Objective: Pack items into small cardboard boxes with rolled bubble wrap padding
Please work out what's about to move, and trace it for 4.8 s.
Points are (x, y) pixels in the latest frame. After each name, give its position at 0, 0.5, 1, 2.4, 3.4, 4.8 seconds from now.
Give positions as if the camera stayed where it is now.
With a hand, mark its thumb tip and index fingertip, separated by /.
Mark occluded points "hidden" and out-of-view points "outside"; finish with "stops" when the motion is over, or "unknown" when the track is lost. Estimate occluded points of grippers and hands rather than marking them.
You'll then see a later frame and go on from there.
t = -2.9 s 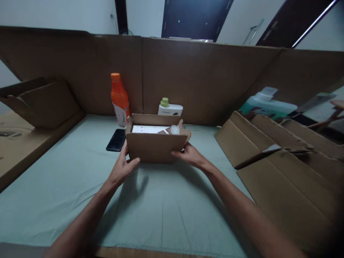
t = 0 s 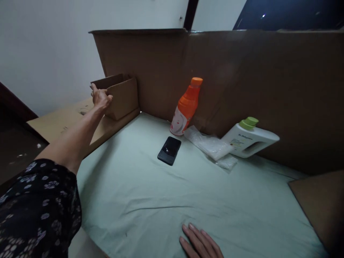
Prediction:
small cardboard box with red and white pouch inside: (118, 97) (116, 230) (199, 238) hidden (238, 180) (238, 180)
clear bubble wrap sheet: hidden hidden hidden (213, 149) outside outside
left hand: (117, 95)/(110, 92) (69, 196)/(68, 183) (142, 248)/(138, 200) unknown

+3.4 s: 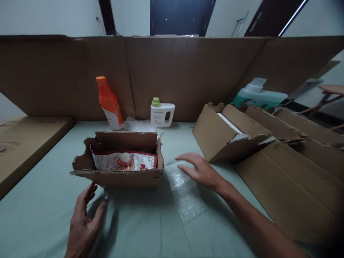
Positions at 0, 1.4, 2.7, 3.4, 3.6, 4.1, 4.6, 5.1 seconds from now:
clear bubble wrap sheet: (185, 192) (139, 217) (133, 196) (133, 190) (130, 193) (130, 184) (80, 242) (127, 208)
clear bubble wrap sheet: (183, 188) (167, 168) (167, 168) (189, 172) (178, 191) (174, 211) (139, 196) (143, 198)
left hand: (106, 199)/(94, 183) (118, 210)/(120, 207) (104, 196)/(106, 193) (145, 221)/(146, 191) (129, 213)/(127, 184) (106, 189)/(109, 189) (65, 249)/(71, 238) (97, 202)/(99, 199)
right hand: (177, 167)/(172, 160) (180, 193)/(179, 197) (149, 184)/(149, 177) (189, 168)/(190, 168) (190, 190)/(188, 188) (172, 198)/(181, 202) (136, 206)/(125, 164) (151, 197)/(159, 194)

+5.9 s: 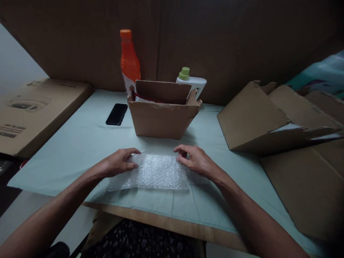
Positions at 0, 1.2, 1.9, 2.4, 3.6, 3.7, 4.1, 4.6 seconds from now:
clear bubble wrap sheet: (153, 173) (159, 186) (155, 172) (155, 175) (158, 174) (149, 183) (156, 188) (154, 182)
clear bubble wrap sheet: (164, 174) (159, 186) (155, 172) (155, 175) (158, 173) (149, 183) (156, 188) (154, 182)
left hand: (137, 167)/(140, 156) (139, 213)/(160, 197) (147, 195)/(139, 172) (148, 208)/(154, 190) (146, 190)/(143, 172) (151, 197)/(152, 180) (160, 197)/(159, 185) (152, 184)/(155, 175)
right hand: (177, 157)/(171, 154) (191, 231)/(170, 218) (179, 196)/(175, 187) (165, 202)/(156, 197) (163, 177)/(159, 169) (160, 187)/(155, 180) (160, 192)/(159, 185) (176, 172)/(169, 168)

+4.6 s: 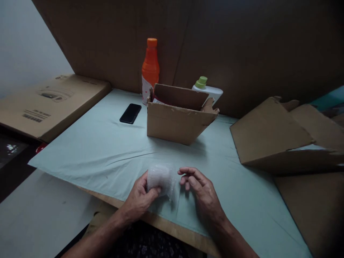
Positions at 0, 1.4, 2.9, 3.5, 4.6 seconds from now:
small cardboard box with red and white pouch inside: (179, 117) (181, 112) (179, 116) (159, 140) outside
clear bubble wrap sheet: (162, 182) (225, 84) hidden (158, 147) hidden
clear bubble wrap sheet: (162, 182) (225, 84) hidden (158, 147) hidden
left hand: (161, 184)/(164, 176) (159, 117)/(166, 117) (140, 122)/(134, 106) (137, 158)/(134, 140) (243, 230)/(230, 180)
right hand: (187, 176)/(179, 171) (233, 82)/(229, 77) (219, 127)/(220, 121) (185, 170)/(188, 155) unknown

